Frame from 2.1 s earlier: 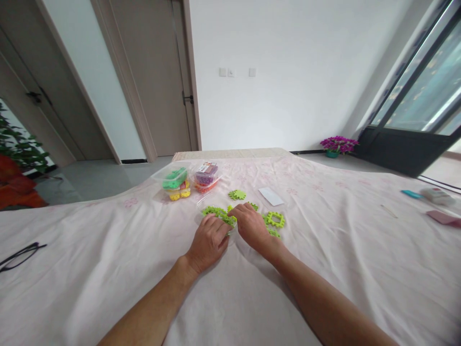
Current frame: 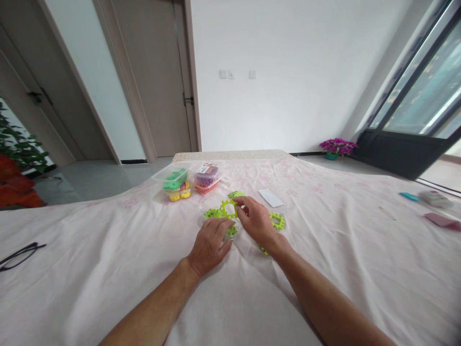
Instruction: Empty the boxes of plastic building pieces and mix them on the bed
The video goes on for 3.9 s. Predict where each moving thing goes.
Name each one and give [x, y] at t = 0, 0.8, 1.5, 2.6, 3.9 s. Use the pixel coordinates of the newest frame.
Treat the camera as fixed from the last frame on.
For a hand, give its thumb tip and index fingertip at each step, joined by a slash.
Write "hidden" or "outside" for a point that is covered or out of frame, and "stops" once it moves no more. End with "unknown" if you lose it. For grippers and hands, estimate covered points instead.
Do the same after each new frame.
lime green square building piece: [230, 209] [229, 217] [228, 218] hidden hidden
left hand: [230, 238]/[235, 225] [233, 234]/[236, 232] [234, 234]/[237, 231] [234, 231]/[236, 226] [223, 220]/[225, 218]
right hand: [239, 207]/[233, 202] [235, 214]/[229, 210] [234, 218]/[227, 214] [235, 213]/[229, 209] [239, 215]/[230, 213]

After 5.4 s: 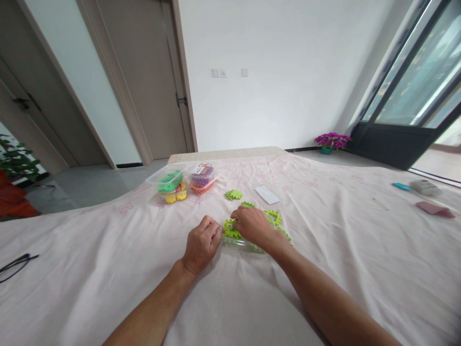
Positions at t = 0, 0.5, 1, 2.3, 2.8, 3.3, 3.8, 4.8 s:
left hand: [220, 228]/[222, 233] [220, 227]/[224, 230] [221, 229]/[227, 227] stops
right hand: [237, 223]/[234, 223] [239, 222]/[232, 220] [247, 227]/[241, 228] [252, 237]/[248, 238] [255, 231]/[252, 232] [254, 232]/[251, 233] [255, 233]/[251, 233] [244, 230]/[241, 231]

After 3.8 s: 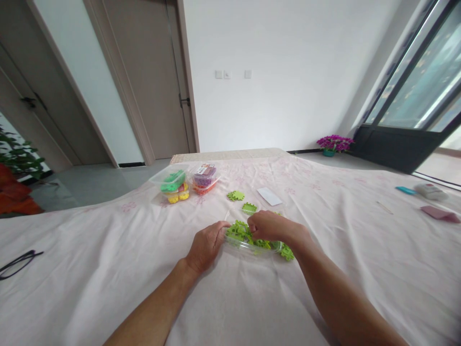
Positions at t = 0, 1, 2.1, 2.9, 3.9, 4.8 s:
right hand: [258, 235]/[254, 235] [247, 231]/[244, 232] [247, 230]/[243, 229] [245, 233]/[242, 229] [251, 229]/[247, 231] [263, 212]/[259, 212]

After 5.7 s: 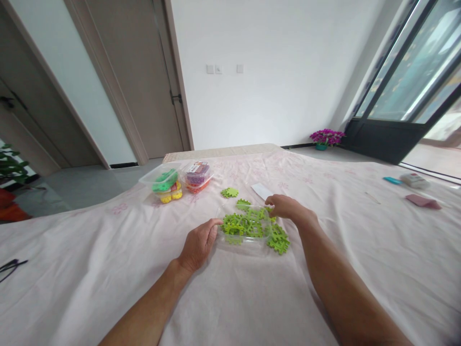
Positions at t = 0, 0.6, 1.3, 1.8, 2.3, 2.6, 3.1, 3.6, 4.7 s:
lime green square building piece: [269, 213] [269, 213] [267, 213] [263, 213] [260, 211] [260, 193] [240, 205] [231, 220] [235, 225]
left hand: [216, 227]/[223, 224] [216, 228]/[223, 223] [216, 228]/[223, 224] [216, 227]/[223, 224] [216, 227]/[222, 225] [215, 227]/[222, 224] [220, 231]/[226, 223] [219, 230]/[224, 217] [225, 237]/[227, 229]
right hand: [273, 215]/[266, 206] [275, 211]/[268, 207] [273, 212]/[267, 210] [265, 212]/[262, 210] [262, 209]/[259, 209] [264, 190]/[262, 188] [243, 199]/[239, 197] [233, 214]/[230, 213] [248, 223]/[239, 223]

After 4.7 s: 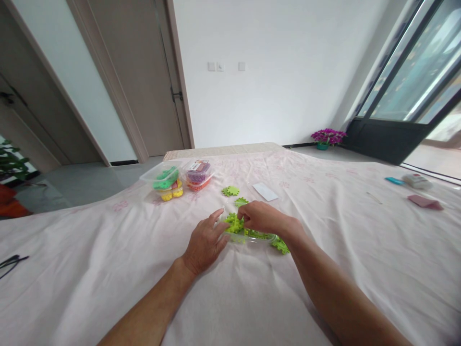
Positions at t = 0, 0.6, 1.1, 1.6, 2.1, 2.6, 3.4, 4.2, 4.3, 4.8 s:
right hand: [250, 222]/[240, 221] [252, 224]/[241, 222] [246, 224]/[238, 223] [247, 225]/[236, 222] [245, 224]/[237, 221] [242, 223]/[237, 221] stops

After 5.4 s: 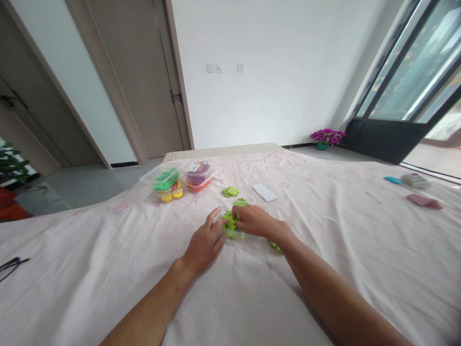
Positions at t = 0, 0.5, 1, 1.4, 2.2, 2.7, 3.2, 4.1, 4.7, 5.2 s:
lime green square building piece: [233, 221] [233, 222] [234, 221] [234, 221] [232, 221] [231, 219] [231, 219] [232, 215] [239, 205] [232, 212]
right hand: [239, 222]/[236, 220] [240, 222]/[236, 220] [239, 222]/[236, 220] [239, 221]/[236, 220] [239, 221]/[235, 219] [237, 221]/[234, 219] [238, 220]/[234, 219] [238, 211]/[235, 209] [245, 200]/[240, 197] [241, 207]/[234, 206]

